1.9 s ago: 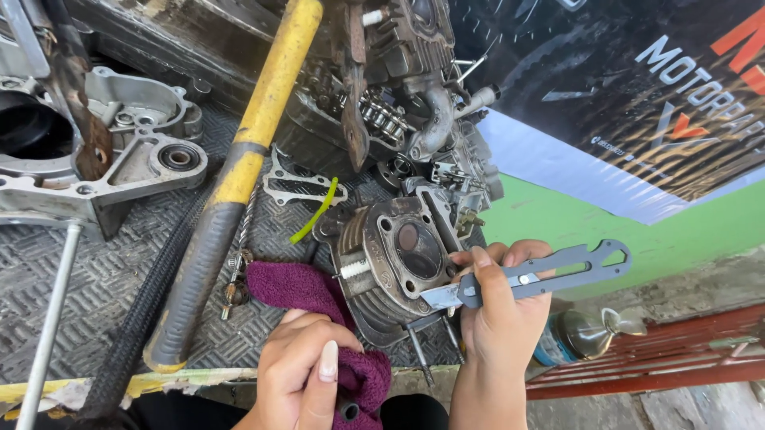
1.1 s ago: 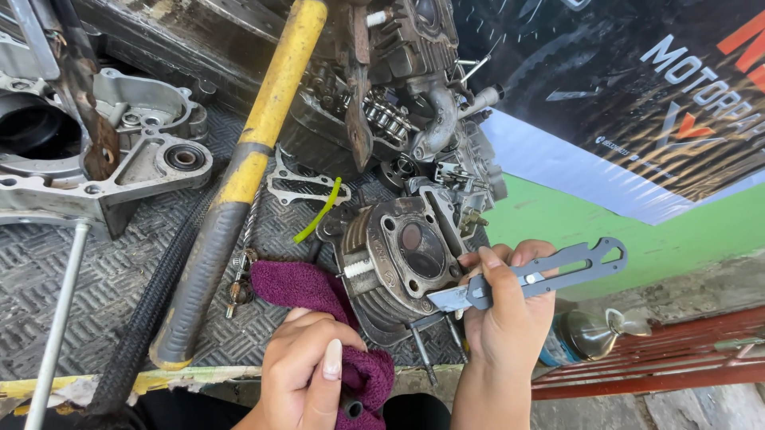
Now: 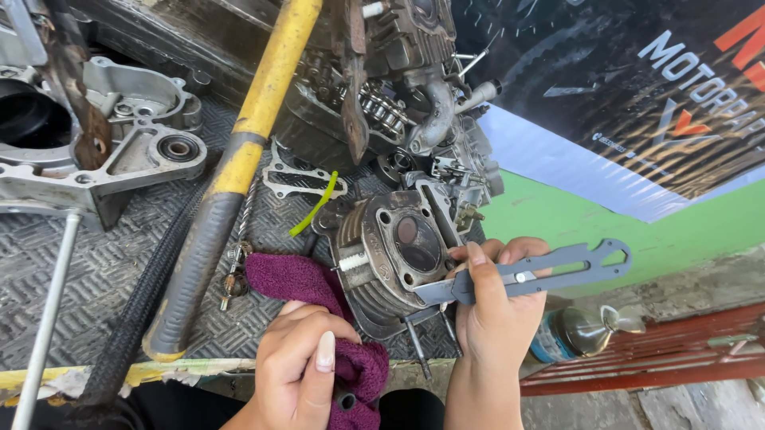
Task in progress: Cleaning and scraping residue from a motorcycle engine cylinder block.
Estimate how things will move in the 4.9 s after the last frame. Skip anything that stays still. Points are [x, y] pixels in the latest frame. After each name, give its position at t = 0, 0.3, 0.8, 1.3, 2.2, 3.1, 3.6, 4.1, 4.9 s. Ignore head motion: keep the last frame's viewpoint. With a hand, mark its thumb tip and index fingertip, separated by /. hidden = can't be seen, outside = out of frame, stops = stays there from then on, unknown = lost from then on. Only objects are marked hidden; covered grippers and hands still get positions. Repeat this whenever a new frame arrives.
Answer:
gray metal utility knife: [522, 276] [521, 278] [521, 269] [478, 202] [477, 200] [483, 203] [478, 200] [483, 199] [486, 188]
right hand: [478, 252]/[505, 262] [473, 249]/[502, 261] [482, 243]/[504, 250] [453, 221]/[457, 206] [438, 219]/[452, 207] [439, 221]/[455, 212] [432, 206]/[451, 202] [438, 207]/[455, 201] [458, 183]/[457, 186]

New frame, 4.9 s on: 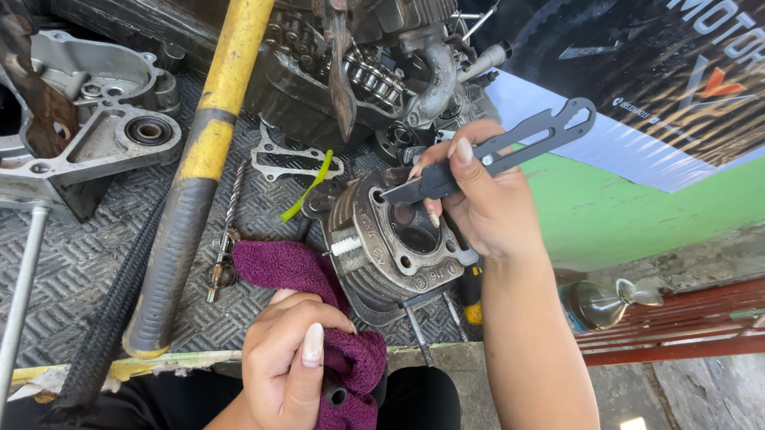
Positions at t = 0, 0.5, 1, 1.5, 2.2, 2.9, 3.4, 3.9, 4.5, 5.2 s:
gray metal utility knife: [488, 159] [493, 163] [494, 163] [492, 168] [491, 184] [490, 176] [494, 198] [497, 191] [545, 181] [565, 254]
purple rag bunched around a black tube: [330, 322] [329, 321] [330, 322] [328, 324] [325, 323] [327, 322] [328, 323] [329, 320] [330, 343] [335, 335]
right hand: [455, 154]/[455, 157] [457, 154]/[458, 157] [457, 155]/[458, 155] [459, 158]/[460, 159] [452, 186]/[453, 186] [453, 180]/[452, 171] [455, 208]/[454, 198] [462, 216]/[464, 208] [549, 153]/[520, 169] [563, 220]/[534, 231]

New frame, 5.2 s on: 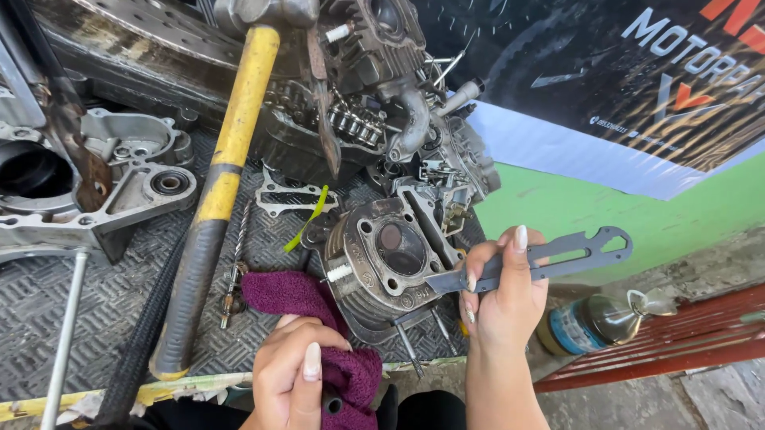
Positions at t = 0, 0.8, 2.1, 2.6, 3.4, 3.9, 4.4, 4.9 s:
gray metal utility knife: [530, 263] [525, 270] [518, 287] [517, 280] [512, 287] [519, 285] [611, 404] outside
purple rag bunched around a black tube: [329, 346] [326, 335] [321, 336] [317, 338] [312, 345] [318, 353] [364, 395] [362, 414]
left hand: [312, 355]/[346, 350] [307, 347]/[343, 345] [307, 349]/[341, 346] [305, 359]/[339, 349] [304, 354]/[335, 351] [304, 354]/[339, 349] [322, 345]/[350, 338] [333, 343]/[356, 342]
right hand: [524, 233]/[502, 245] [520, 237]/[501, 249] [507, 253]/[492, 264] [498, 247]/[486, 263] [494, 252]/[481, 263] [499, 253]/[490, 264] [573, 364]/[597, 366] [483, 420]/[484, 420]

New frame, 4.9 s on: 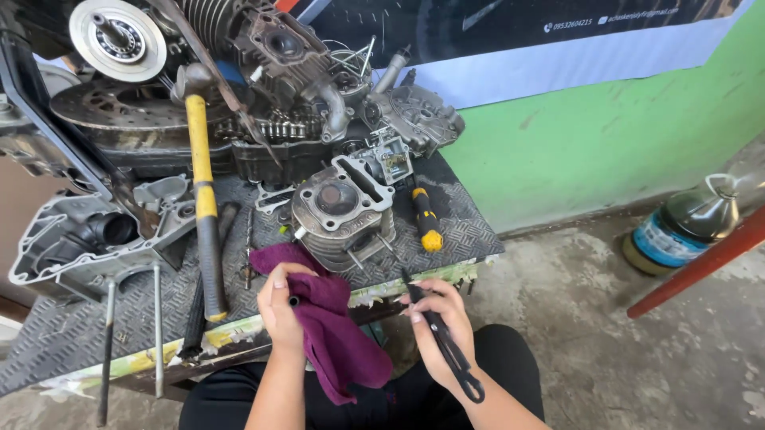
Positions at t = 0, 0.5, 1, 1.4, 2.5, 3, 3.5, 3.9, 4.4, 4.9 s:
gray metal utility knife: [439, 333] [441, 288] [417, 303] [424, 300] [416, 288] [434, 274] [443, 265] [481, 251] [447, 193] [448, 206]
purple rag bunched around a black tube: [322, 320] [320, 309] [320, 306] [317, 305] hidden hidden [307, 284] [315, 300] [328, 279] [317, 281]
right hand: [418, 310]/[417, 310] [410, 273]/[424, 274] [390, 285]/[399, 288] [398, 274]/[407, 280] [393, 261]/[399, 273] [418, 262]/[418, 264] [416, 246]/[426, 231] [453, 232]/[436, 241] [418, 204]/[411, 181] [420, 223]/[415, 211]

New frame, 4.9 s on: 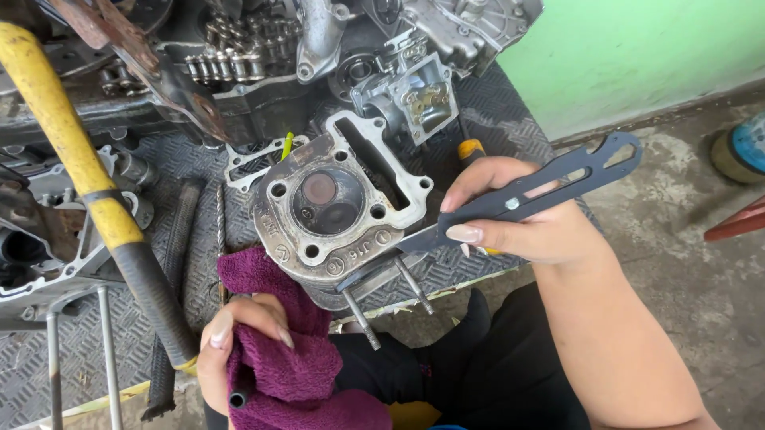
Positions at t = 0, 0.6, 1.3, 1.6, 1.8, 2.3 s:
gray metal utility knife: [516, 201] [515, 201] [511, 197] [513, 200] [516, 199] [482, 235]
purple rag bunched around a black tube: [289, 354] [295, 353] [298, 345] [300, 343] [300, 343] [292, 366]
left hand: [223, 333]/[282, 343] [233, 329]/[291, 332] [231, 326]/[292, 331] [235, 324]/[296, 330] [236, 322]/[296, 332] [224, 342]/[290, 337]
right hand: [461, 233]/[451, 208] [467, 231]/[460, 223] [462, 236]/[457, 227] [462, 235]/[459, 226] [465, 232]/[460, 222] [405, 298]/[398, 276]

